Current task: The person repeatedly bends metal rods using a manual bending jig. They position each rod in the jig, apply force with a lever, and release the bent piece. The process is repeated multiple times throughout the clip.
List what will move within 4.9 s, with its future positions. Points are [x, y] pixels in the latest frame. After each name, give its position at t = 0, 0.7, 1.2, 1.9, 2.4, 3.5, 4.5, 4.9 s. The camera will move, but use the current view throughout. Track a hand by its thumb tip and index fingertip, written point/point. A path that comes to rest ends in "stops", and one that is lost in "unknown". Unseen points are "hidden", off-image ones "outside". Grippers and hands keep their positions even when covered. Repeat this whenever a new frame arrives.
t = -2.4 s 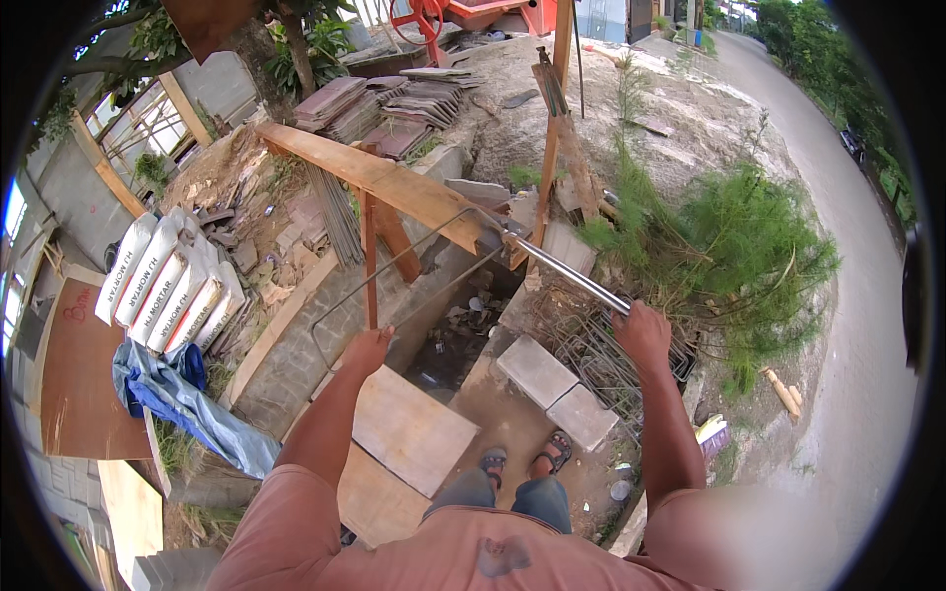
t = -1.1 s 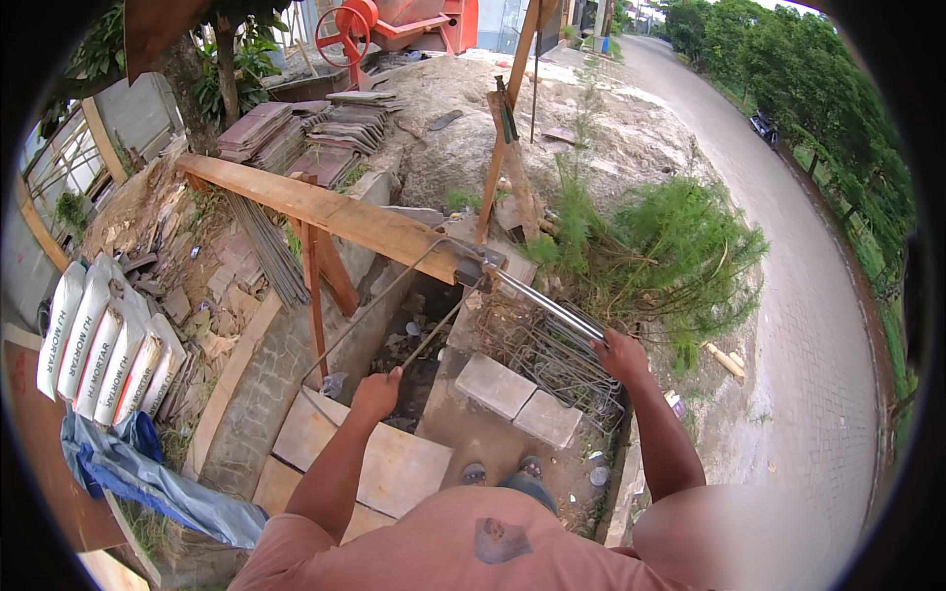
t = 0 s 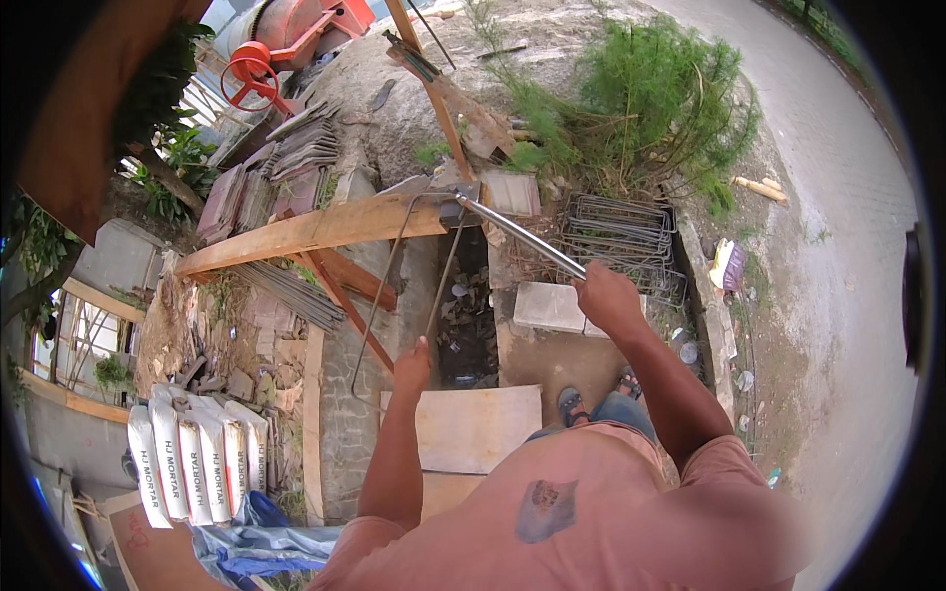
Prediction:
chrome bending lever: [528, 238] [557, 218] [686, 302] [723, 341] [753, 401] [747, 356] [716, 355] [634, 350]
thin steel rebar rod: [411, 295] [419, 303] [475, 200] [698, 250] [665, 236] [650, 229] hidden hidden
left hand: [424, 338]/[426, 362] [348, 404]/[365, 400] [407, 278]/[420, 264] [634, 212]/[639, 227] [686, 258]/[680, 265] [656, 245]/[651, 250] [498, 401]/[487, 405] [555, 464]/[550, 471]
right hand: [579, 284]/[595, 284] [605, 268]/[614, 264] [709, 323]/[712, 323] [737, 376]/[740, 385] [757, 428]/[756, 433] [758, 389]/[762, 395] [733, 376]/[734, 380] [657, 357]/[658, 351]

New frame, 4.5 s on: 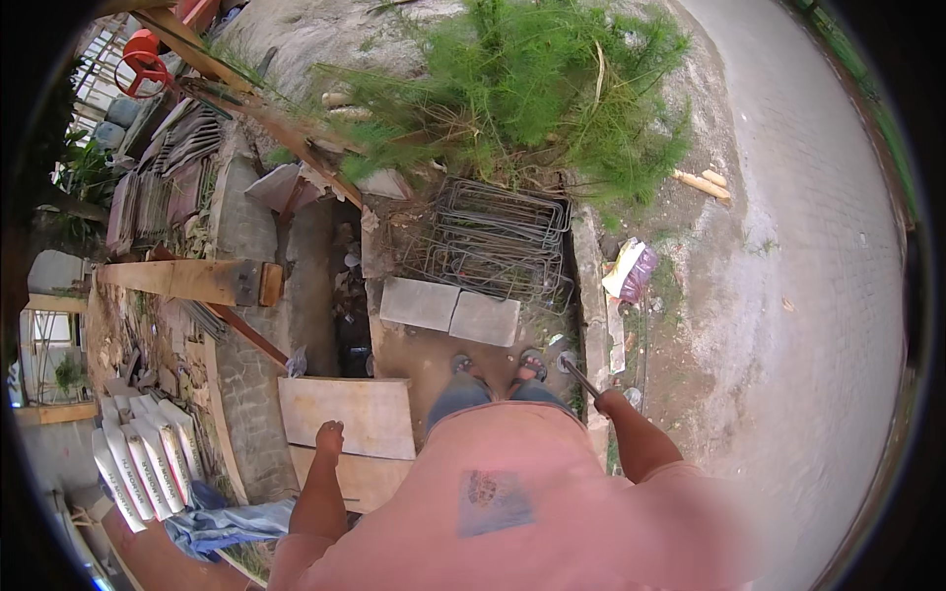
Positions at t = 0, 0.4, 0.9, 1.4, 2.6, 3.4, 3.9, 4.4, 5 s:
chrome bending lever: [584, 381] [487, 368] [545, 292] [483, 365] [223, 322] [176, 271] [187, 251] stops
thin steel rebar rod: hidden hidden hidden hidden hidden hidden hidden [215, 323] [235, 330]
left hand: [344, 423]/[339, 421] [391, 484]/[392, 484] [393, 522]/[396, 522] [404, 445]/[405, 446] [376, 463]/[378, 461] [289, 444]/[297, 444] [254, 355]/[257, 354] [244, 344]/[248, 346] [279, 362]/[288, 364]
right hand: [598, 408]/[601, 410] [509, 381]/[515, 371] [546, 317]/[558, 319] [518, 373]/[524, 356] [247, 322]/[244, 305] [198, 282]/[184, 261] [203, 277]/[192, 260] stops

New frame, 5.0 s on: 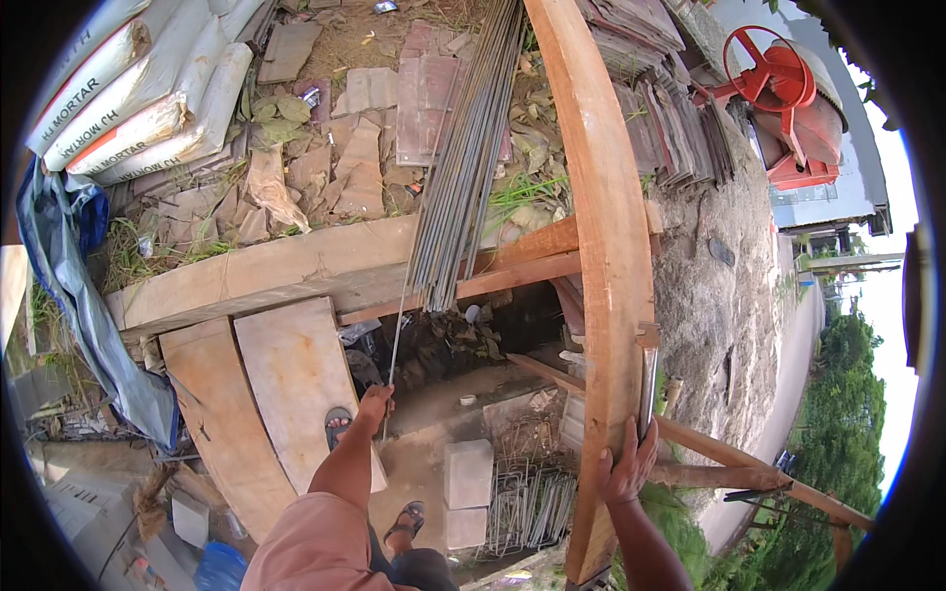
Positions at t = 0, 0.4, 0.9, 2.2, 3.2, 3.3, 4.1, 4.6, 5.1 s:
chrome bending lever: [647, 387] [642, 378] [631, 351] outside outside outside outside stops
thin steel rebar rod: [412, 251] [384, 271] [336, 372] outside [578, 556] [582, 552] [580, 522] [579, 519] [558, 529]
left hand: [389, 386]/[389, 397] [354, 399]/[355, 404] [306, 568]/[301, 559] outside [553, 554]/[550, 535] [582, 535]/[581, 514] [617, 474]/[618, 445] [615, 473]/[615, 444] [611, 474]/[608, 443]
right hand: [605, 452]/[634, 419] [602, 437]/[631, 406] [619, 389]/[634, 367] outside outside outside outside outside outside

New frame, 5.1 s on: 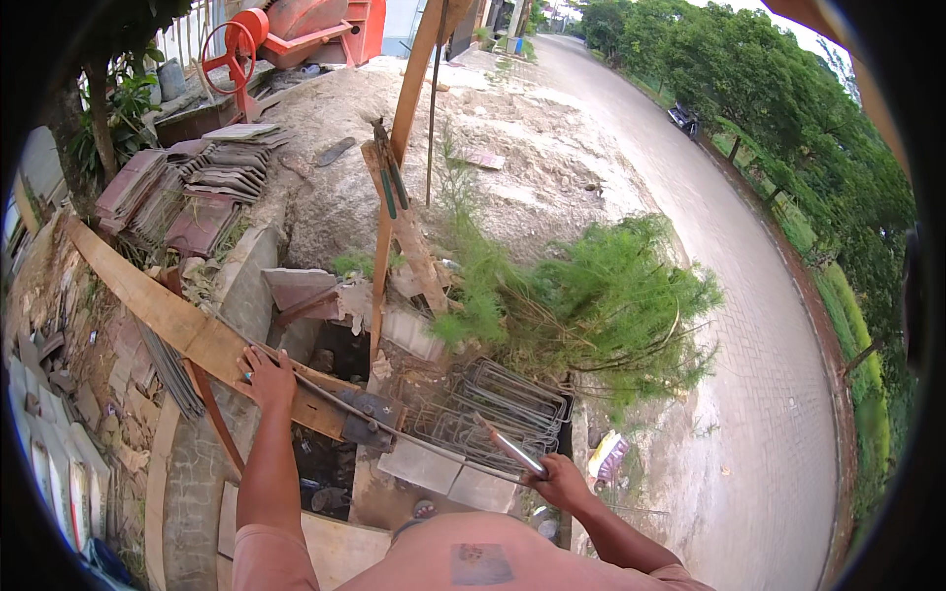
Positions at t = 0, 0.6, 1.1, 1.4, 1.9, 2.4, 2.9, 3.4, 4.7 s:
chrome bending lever: [523, 458] [505, 427] [497, 403] [495, 408] [489, 411] [473, 394] [460, 373] [462, 367] [430, 351]
thin steel rebar rod: [370, 420] [383, 424] [382, 424] [386, 425] [389, 424] [391, 423] [394, 422] [393, 426] [441, 466]
right hand: [525, 477]/[536, 470] [506, 437]/[514, 427] [483, 412]/[499, 407] [483, 416]/[497, 409] [494, 418]/[505, 410] [480, 394]/[481, 388] [463, 375]/[452, 371] [492, 345]/[491, 336] [490, 317]/[492, 313]

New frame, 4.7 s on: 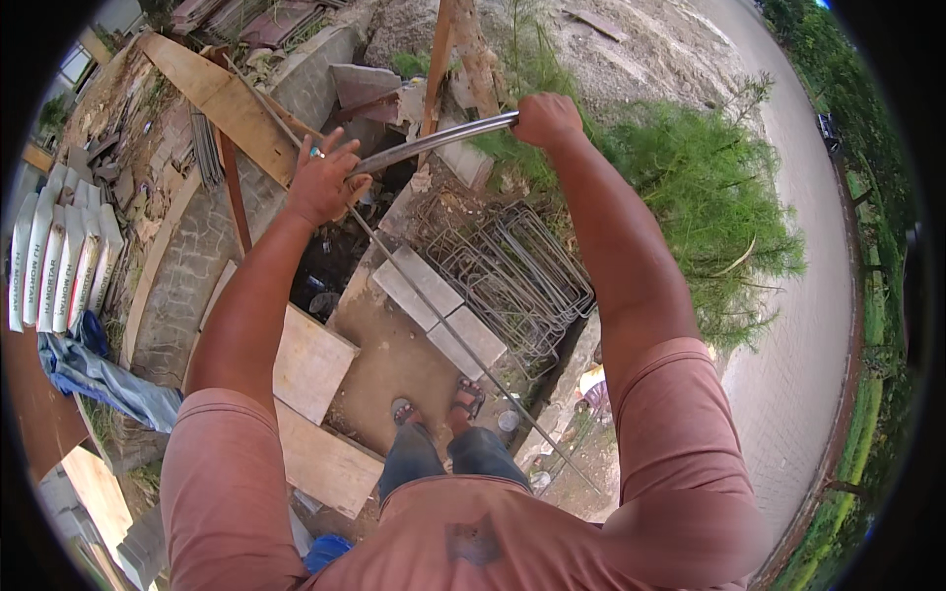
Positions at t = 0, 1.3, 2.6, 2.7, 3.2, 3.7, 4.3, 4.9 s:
chrome bending lever: [440, 139] [422, 193] [362, 264] [347, 269] [378, 261] [450, 272] [354, 114] [469, 181]
thin steel rebar rod: [399, 270] [312, 308] [274, 240] [276, 226] [301, 229] [196, 171] [190, 200] [262, 213]
left hand: [365, 180]/[352, 161] [335, 492]/[344, 513] [167, 359]/[165, 367] [154, 324]/[151, 331] [243, 301]/[240, 308] [195, 267]/[197, 286] [162, 309]/[174, 323] [222, 285]/[227, 299]
right hand: [522, 124]/[529, 124] [502, 231]/[526, 227] [390, 346]/[418, 361] [372, 358]/[396, 369] [402, 343]/[426, 346] [423, 376]/[445, 383] [374, 222]/[388, 233] [470, 294]/[487, 294]

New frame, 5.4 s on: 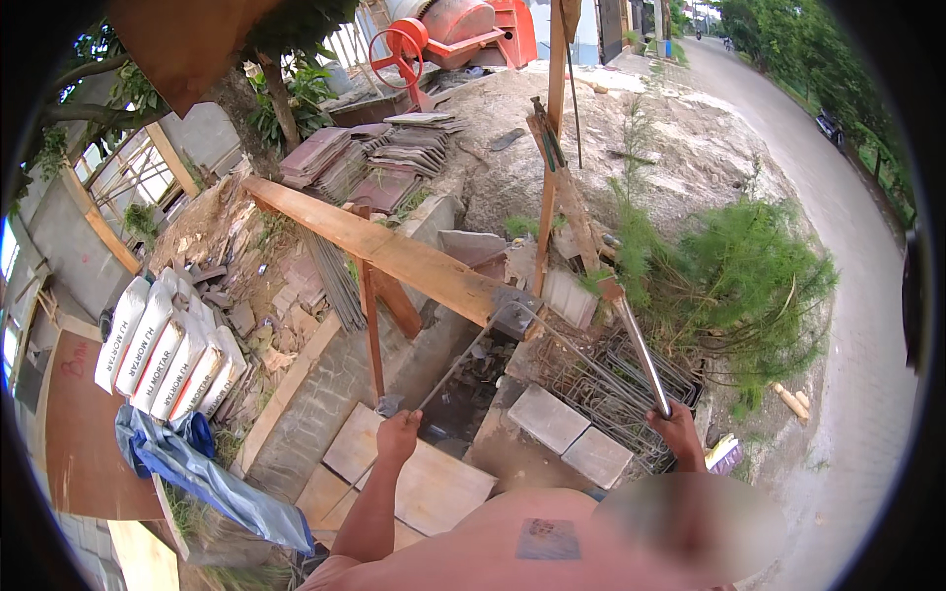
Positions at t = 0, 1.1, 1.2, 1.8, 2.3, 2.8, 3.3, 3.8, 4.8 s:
chrome bending lever: [639, 349] [605, 333] [605, 335] [605, 333] [621, 335] [618, 329] [611, 315] [603, 315] [568, 292]
thin steel rebar rod: [466, 355] [445, 330] [445, 331] [450, 327] [455, 323] [462, 324] [461, 325] [461, 325] [473, 294]
left hand: [420, 411]/[415, 424] [390, 375]/[384, 391] [390, 374]/[384, 390] [392, 373]/[382, 392] [391, 372]/[381, 391] [394, 376]/[385, 394] [393, 377]/[385, 395] [392, 379]/[384, 397] [695, 503]/[686, 502]
right hand: [648, 417]/[653, 413] [611, 399]/[619, 394] [610, 399]/[619, 395] [613, 401]/[621, 396] [653, 374]/[665, 368] [668, 319]/[668, 312] [645, 283]/[644, 278] [636, 291]/[634, 287] [603, 276]/[602, 278]

